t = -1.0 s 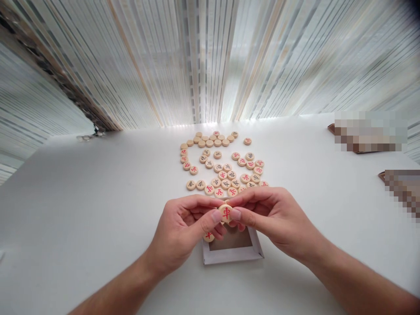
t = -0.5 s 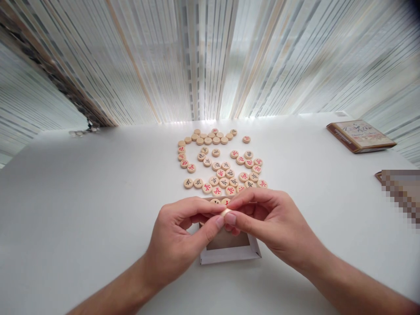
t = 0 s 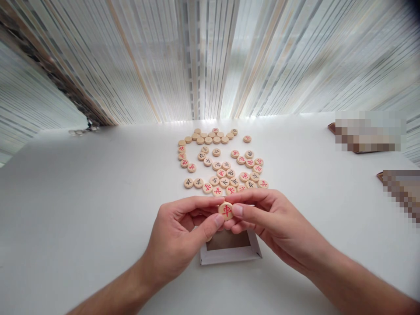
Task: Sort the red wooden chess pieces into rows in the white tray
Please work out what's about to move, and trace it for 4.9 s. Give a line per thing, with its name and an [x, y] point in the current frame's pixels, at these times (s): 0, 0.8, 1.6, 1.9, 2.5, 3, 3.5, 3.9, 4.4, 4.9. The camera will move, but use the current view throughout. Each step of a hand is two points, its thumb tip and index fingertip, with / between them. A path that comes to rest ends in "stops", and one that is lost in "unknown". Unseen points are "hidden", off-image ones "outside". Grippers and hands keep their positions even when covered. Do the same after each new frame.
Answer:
round wooden chess piece with red 車 character: [226, 211] [228, 211] [229, 215] [228, 213] [229, 215] [230, 216] [235, 221] [231, 225] [227, 212] [227, 208]
left hand: [227, 217]/[230, 201] [230, 223]/[235, 201] [227, 225]/[236, 204] [226, 223]/[231, 205] [229, 229]/[246, 212] [225, 224]/[235, 208] [227, 233]/[249, 217] [231, 236]/[242, 217] [222, 219]/[231, 205] [217, 216]/[226, 204]
right hand: [227, 210]/[220, 195] [223, 233]/[215, 197] [230, 210]/[226, 217] [227, 230]/[218, 209] [226, 226]/[232, 226] [225, 233]/[224, 218] [228, 245]/[236, 228] [227, 237]/[234, 232] [227, 219]/[216, 205] [228, 215]/[221, 202]

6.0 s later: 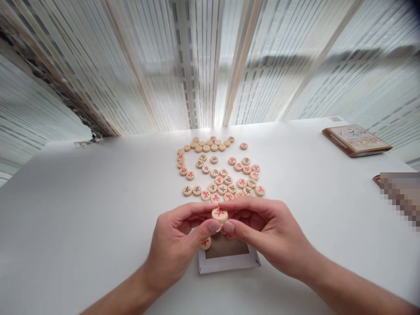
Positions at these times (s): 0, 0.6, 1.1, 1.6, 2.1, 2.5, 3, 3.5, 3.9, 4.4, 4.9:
round wooden chess piece with red 車 character: [220, 214] [223, 221] [224, 223] [226, 225] [229, 230] [224, 223] [224, 220] [222, 225] [219, 231] [207, 246] [205, 244]
left hand: [221, 221]/[222, 209] [224, 231]/[227, 209] [227, 236]/[239, 223] [225, 233]/[231, 217] [225, 238]/[235, 222] [222, 232]/[230, 216] [215, 225]/[223, 219] [219, 223]/[221, 217] [206, 211]/[212, 210] [197, 198]/[206, 203] [197, 198]/[206, 204]
right hand: [221, 228]/[214, 207] [223, 225]/[224, 234] [219, 237]/[232, 237] [224, 236]/[225, 232] [223, 243]/[232, 238] [222, 236]/[213, 221] [220, 234]/[212, 214] [224, 230]/[219, 222] [224, 236]/[220, 234] [212, 249]/[207, 253] [211, 249]/[205, 253]

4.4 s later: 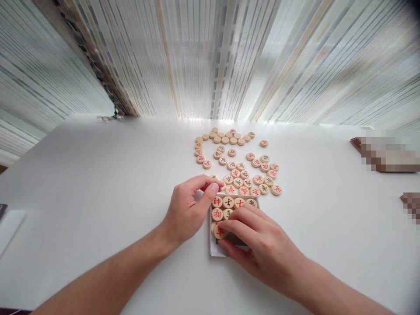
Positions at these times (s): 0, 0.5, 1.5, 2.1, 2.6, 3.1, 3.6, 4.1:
left hand: [217, 184]/[224, 190] [217, 184]/[224, 191] [216, 181]/[221, 187] [214, 180]/[219, 183] [215, 182]/[220, 184] [214, 182]/[220, 185] [216, 182]/[220, 185] [203, 170]/[206, 172]
right hand: [225, 233]/[221, 236] [225, 233]/[218, 236] [265, 183]/[267, 194] [272, 171]/[271, 184] [271, 171]/[271, 185] [270, 172]/[268, 184] [269, 172]/[268, 186] [267, 169]/[267, 184]

